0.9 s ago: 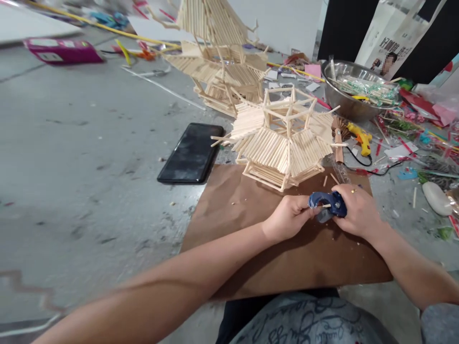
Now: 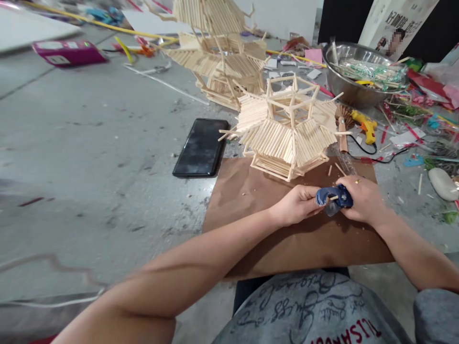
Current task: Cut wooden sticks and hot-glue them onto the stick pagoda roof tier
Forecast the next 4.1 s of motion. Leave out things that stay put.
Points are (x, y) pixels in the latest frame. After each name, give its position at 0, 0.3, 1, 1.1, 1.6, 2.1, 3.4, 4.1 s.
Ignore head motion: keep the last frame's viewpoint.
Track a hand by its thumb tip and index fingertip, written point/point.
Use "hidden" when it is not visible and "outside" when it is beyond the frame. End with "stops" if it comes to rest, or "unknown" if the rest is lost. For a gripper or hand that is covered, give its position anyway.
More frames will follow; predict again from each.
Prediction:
blue pipe cutter: (336, 197) (337, 197) (336, 199) (335, 199) (336, 196) (335, 194) (335, 196) (369, 165)
short wooden stick: (332, 199) (332, 197) (331, 200) (330, 200) (330, 194) (328, 197) (328, 198) (323, 190)
left hand: (333, 200)/(319, 213) (333, 200)/(321, 213) (321, 204)/(322, 215) (319, 204)/(320, 216) (322, 199)/(317, 213) (321, 200)/(319, 213) (326, 201)/(323, 212) (321, 195)/(324, 203)
right hand: (341, 198)/(336, 188) (341, 200)/(340, 192) (341, 201)/(339, 191) (342, 201)/(340, 192) (340, 199)/(341, 192) (338, 198)/(337, 187) (338, 199)/(327, 180) (359, 170)/(373, 152)

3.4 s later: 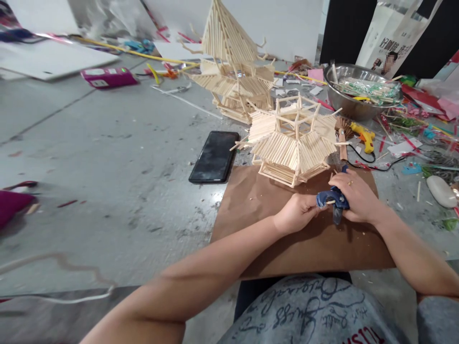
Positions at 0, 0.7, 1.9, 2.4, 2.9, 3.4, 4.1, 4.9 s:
blue pipe cutter: (335, 200) (367, 172) (367, 177) stops
short wooden stick: (328, 203) (324, 195) (327, 199) (328, 207) (323, 205) (327, 164) (279, 78) (280, 93)
left hand: (326, 205)/(324, 215) (322, 199)/(325, 207) (325, 202)/(315, 214) (327, 209)/(325, 217) (323, 208)/(321, 211) (322, 167)/(322, 173) (262, 65)/(273, 88) (272, 70)/(276, 107)
right hand: (338, 204)/(328, 186) (358, 177)/(371, 160) (330, 200)/(330, 207) (329, 206)/(333, 212) (325, 209)/(325, 208) (328, 176)/(329, 180) (291, 96)/(295, 99) (291, 107)/(294, 106)

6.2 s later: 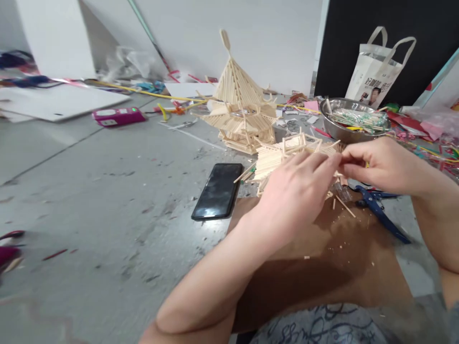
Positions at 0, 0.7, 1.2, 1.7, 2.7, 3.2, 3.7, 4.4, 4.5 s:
blue pipe cutter: (375, 204) (374, 201) (395, 193) (365, 201) (351, 221) (350, 223) stops
short wooden stick: (340, 159) (344, 224) (344, 231) (350, 245) (339, 223) (340, 227) stops
left hand: (332, 177)/(336, 165) (337, 227)/(341, 229) (342, 233)/(341, 234) (348, 246)/(347, 249) (338, 224)/(338, 230) (340, 227)/(341, 233) (340, 227)/(338, 234) (339, 227)/(342, 231) (339, 228)/(343, 230)
right hand: (336, 170)/(338, 177) (379, 217)/(386, 220) (403, 218)/(404, 215) (373, 230)/(356, 220) (356, 229)/(348, 213) (355, 231)/(347, 216) stops

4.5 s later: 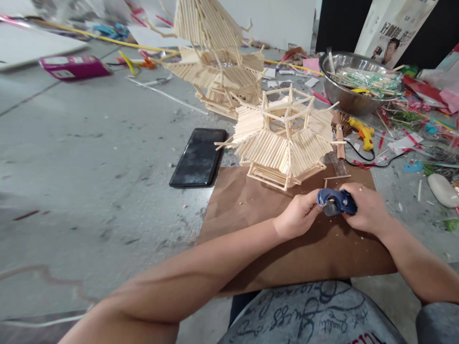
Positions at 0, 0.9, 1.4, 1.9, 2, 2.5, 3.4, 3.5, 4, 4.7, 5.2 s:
blue pipe cutter: (339, 202) (340, 201) (340, 194) (338, 198) (339, 198) (338, 199) (339, 200) (339, 200) (350, 188) (338, 197) (338, 199)
left hand: (326, 203)/(331, 205) (327, 203)/(329, 209) (325, 198)/(332, 198) (325, 199)/(324, 203) (325, 199)/(323, 203) (325, 201)/(321, 205) (325, 204)/(323, 210) (326, 204)/(324, 210) (327, 197)/(325, 202) stops
right hand: (346, 207)/(339, 195) (346, 206)/(343, 196) (345, 204)/(339, 189) (345, 206)/(340, 192) (345, 206)/(340, 192) (344, 206)/(339, 194) (346, 207)/(342, 197) (347, 206)/(343, 197) (350, 199)/(345, 182) (344, 204)/(340, 192) (344, 205)/(340, 194)

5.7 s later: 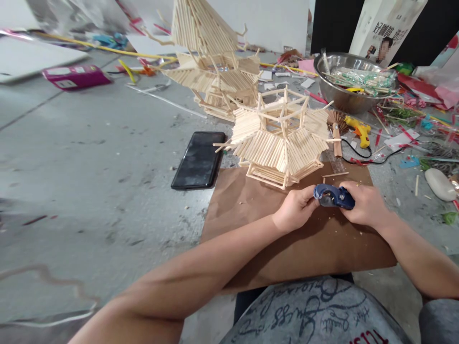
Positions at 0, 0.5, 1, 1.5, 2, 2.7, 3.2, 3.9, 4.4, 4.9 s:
blue pipe cutter: (337, 197) (354, 174) (349, 183) (346, 181) stops
short wooden stick: (323, 197) (326, 192) (324, 185) (280, 59) (255, 48) (251, 77) (262, 93) stops
left hand: (323, 198)/(325, 204) (327, 195)/(325, 200) (318, 186)/(323, 191) (280, 98)/(277, 92) (251, 44)/(254, 55) (240, 74)/(244, 75) (252, 93)/(260, 101) (256, 97)/(265, 98) stops
right hand: (343, 202)/(339, 193) (354, 187)/(353, 170) (346, 193)/(349, 171) (281, 85)/(284, 81) (250, 57)/(261, 62) (266, 91)/(260, 90) (271, 99)/(273, 100) (270, 100)/(273, 103) stops

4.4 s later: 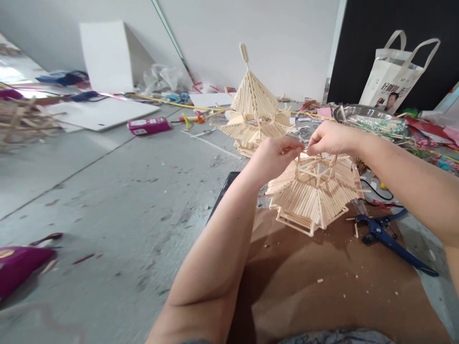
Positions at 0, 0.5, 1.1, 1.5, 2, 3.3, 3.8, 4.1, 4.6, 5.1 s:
blue pipe cutter: (382, 232) (382, 232) (382, 232) (382, 232) (382, 232) (382, 232) (383, 230) (382, 228) (392, 222) (394, 215)
short wooden stick: (304, 150) (305, 150) (304, 150) (304, 150) (304, 150) (391, 246) (354, 239) (353, 242) (358, 249) (364, 257)
left hand: (300, 151)/(305, 153) (297, 151)/(303, 153) (298, 151)/(302, 153) (298, 151)/(302, 153) (300, 152)/(303, 152) (376, 253)/(375, 255) (354, 247)/(354, 248) (354, 249)/(352, 253) (358, 256)/(358, 260) (363, 262)/(360, 269)
right hand: (311, 155)/(311, 157) (312, 157)/(312, 160) (313, 156)/(311, 160) (312, 156)/(312, 160) (311, 155)/(311, 159) (389, 254)/(385, 247) (384, 237)/(389, 230) (392, 243)/(396, 234) (406, 237)/(400, 224) (403, 242)/(391, 233)

